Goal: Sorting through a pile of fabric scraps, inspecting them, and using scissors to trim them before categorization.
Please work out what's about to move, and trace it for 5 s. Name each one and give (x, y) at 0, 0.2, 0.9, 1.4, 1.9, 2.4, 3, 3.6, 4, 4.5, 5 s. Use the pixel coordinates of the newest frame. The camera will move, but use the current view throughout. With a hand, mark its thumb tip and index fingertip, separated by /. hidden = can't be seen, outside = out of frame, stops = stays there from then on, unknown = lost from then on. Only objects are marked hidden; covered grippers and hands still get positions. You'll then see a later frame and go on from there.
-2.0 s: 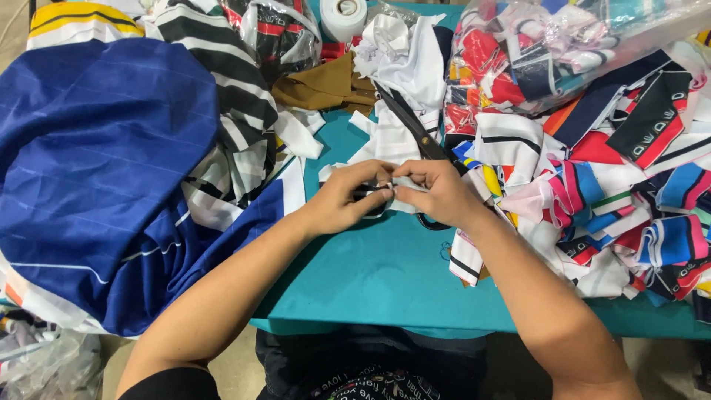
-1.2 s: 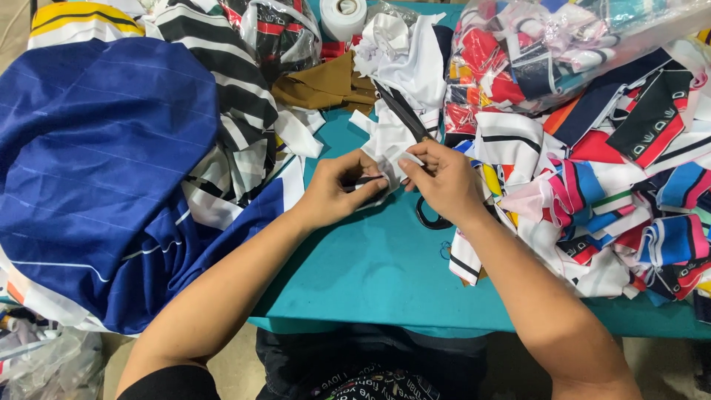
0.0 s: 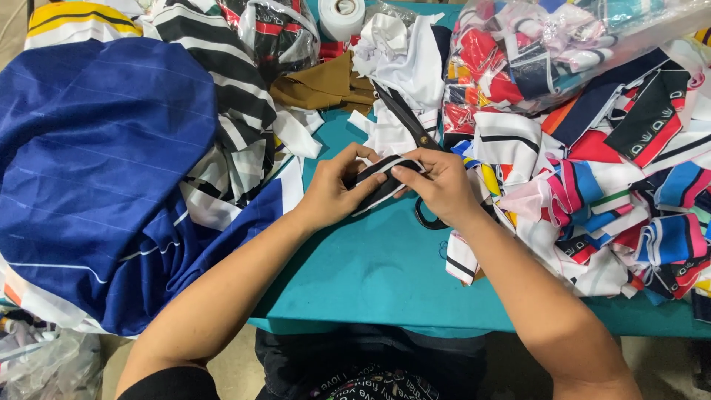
black fabric strip with white stripes: (384, 181) (397, 168) (435, 153) (442, 141) (434, 126) (440, 151) (401, 182) (398, 166) (391, 191) (390, 195) (390, 197)
left hand: (381, 177)/(376, 162) (384, 177)/(383, 169) (376, 187)/(372, 191) (359, 189)/(379, 180) (339, 154)/(362, 161) (394, 223)/(400, 214) (405, 239)/(415, 240) (395, 195)/(400, 192) (390, 185)/(387, 174) (398, 200)/(392, 192) (394, 190)/(395, 189)
right hand: (392, 170)/(393, 161) (439, 138)/(438, 134) (516, 107)/(513, 106) (519, 106)/(515, 103) (523, 106)/(518, 101) (503, 110)/(500, 105) (423, 135)/(407, 129) (421, 140)/(407, 135) (408, 166)/(394, 165) (404, 173)/(393, 165) (396, 175)/(390, 174)

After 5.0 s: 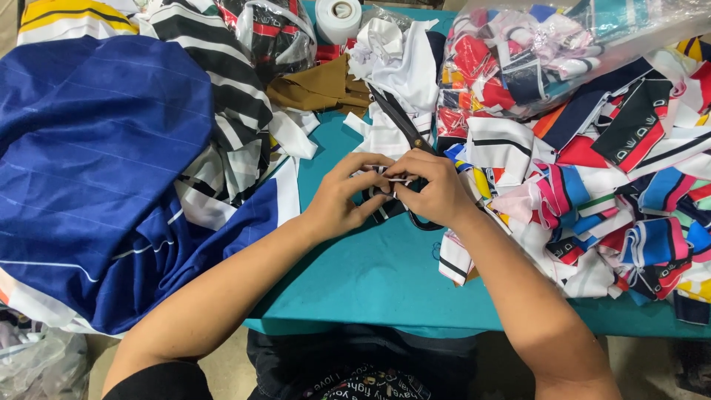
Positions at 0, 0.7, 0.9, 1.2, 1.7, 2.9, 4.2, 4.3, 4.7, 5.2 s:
black fabric strip with white stripes: (386, 198) (381, 177) (386, 179) (387, 184) (382, 177) (383, 178) stops
left hand: (390, 192)/(390, 190) (370, 168)/(372, 148) (373, 171)/(379, 165) (371, 172)/(380, 169) (367, 174)/(375, 158) (370, 175)/(377, 170) (375, 182)/(380, 178) stops
right hand: (392, 176)/(385, 175) (383, 177)/(384, 164) (392, 171)/(391, 164) (386, 176)/(382, 173) (380, 187)/(387, 173) (386, 177)/(386, 173) (386, 181)/(385, 176) stops

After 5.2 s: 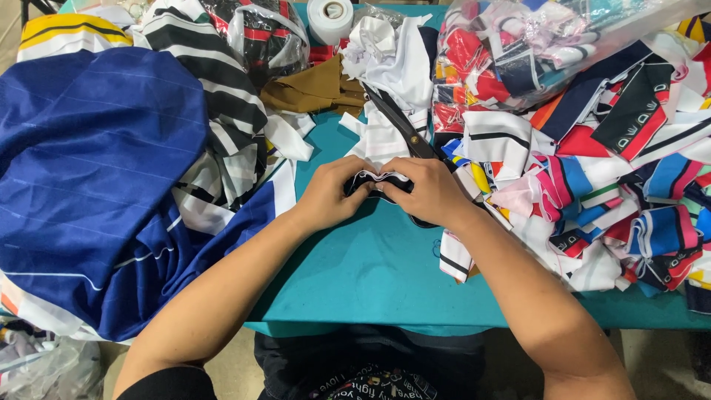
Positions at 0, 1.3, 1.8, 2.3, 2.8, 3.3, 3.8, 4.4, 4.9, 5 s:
left hand: (371, 182)/(376, 176) (370, 181)/(377, 176) (372, 177)/(376, 174) (367, 172)/(373, 167) (366, 174)/(372, 170) (363, 171)/(371, 165) (362, 169)/(368, 163) (367, 178)/(374, 172) (372, 184)/(378, 181) (370, 181)/(378, 180)
right hand: (381, 182)/(380, 177) (382, 182)/(380, 177) (387, 178)/(381, 175) (386, 174)/(384, 167) (389, 175)/(389, 170) (389, 170)/(388, 164) (386, 176)/(385, 173) (387, 182)/(387, 177) stops

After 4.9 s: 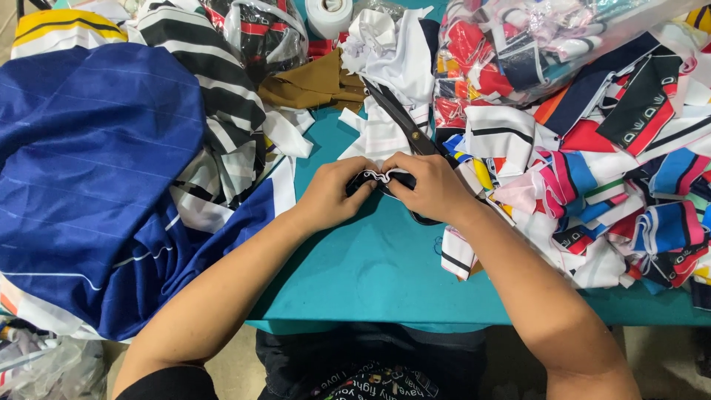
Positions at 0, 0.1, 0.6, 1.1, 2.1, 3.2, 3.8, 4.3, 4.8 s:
black fabric strip with white stripes: (381, 180) (381, 179) (381, 176) (390, 189) (385, 206) (382, 193) (381, 184) (378, 188) (373, 177)
left hand: (372, 181)/(379, 178) (371, 179)/(378, 177) (372, 178)/(381, 171) (374, 170)/(361, 161) (376, 174)/(374, 171) (364, 169)/(372, 170) (371, 175)/(367, 157) (366, 171)/(368, 165) (369, 175)/(366, 163)
right hand: (390, 178)/(384, 177) (392, 177)/(386, 176) (379, 185)/(376, 149) (381, 176)/(385, 175) (381, 184)/(380, 182) (393, 173)/(381, 175) (382, 178)/(377, 168) (391, 178)/(387, 171) (386, 175)/(380, 159)

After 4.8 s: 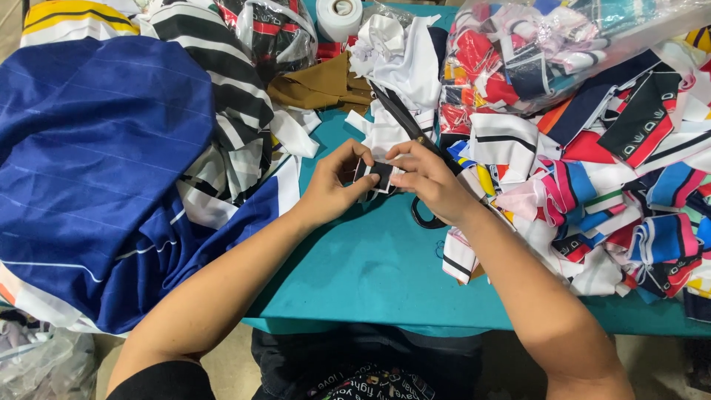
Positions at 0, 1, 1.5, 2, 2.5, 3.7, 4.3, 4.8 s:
black fabric strip with white stripes: (379, 179) (385, 172) (378, 175) (389, 167) (455, 130) hidden hidden hidden
left hand: (375, 177)/(372, 165) (379, 180)/(388, 171) (376, 174)/(381, 165) (377, 167)/(391, 163) (453, 159)/(483, 112) (412, 154)/(430, 142) (419, 151)/(436, 143) (592, 221)/(606, 207)
right hand: (392, 178)/(386, 161) (392, 174)/(389, 163) (391, 173)/(383, 174) (388, 170)/(389, 160) (459, 126)/(457, 109) unknown

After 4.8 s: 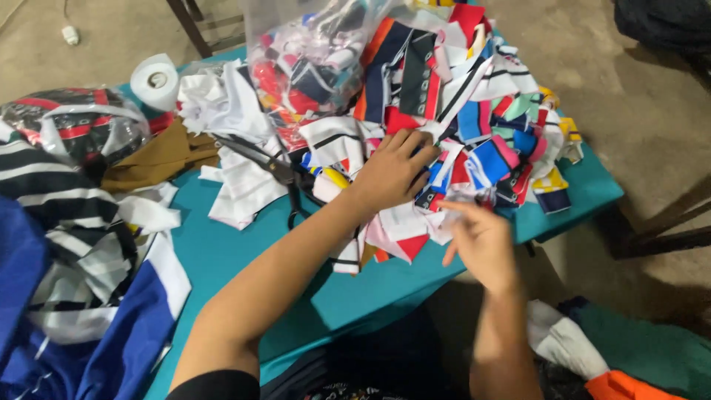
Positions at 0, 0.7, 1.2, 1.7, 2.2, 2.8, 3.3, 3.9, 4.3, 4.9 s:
white fabric strip with a black stripe: hidden hidden hidden (408, 221) (398, 203) (284, 179) (195, 262) (150, 249) (238, 211) (246, 227)
left hand: (429, 174)/(432, 159) (452, 174)/(448, 161) (418, 152)/(420, 141) (389, 219)/(398, 208) (384, 198)/(393, 194) (139, 166)/(133, 164) (43, 220)/(33, 213) (93, 198)/(81, 180) (148, 189)/(136, 175) (235, 219)/(236, 201)
right hand: (457, 231)/(446, 212) (480, 208)/(493, 205) (469, 221)/(450, 223) (479, 220)/(479, 189) (450, 215)/(441, 206) (445, 208)/(438, 201) (266, 235)/(233, 201) (160, 298)/(181, 301) (208, 238)/(200, 204) (252, 208)/(226, 186)

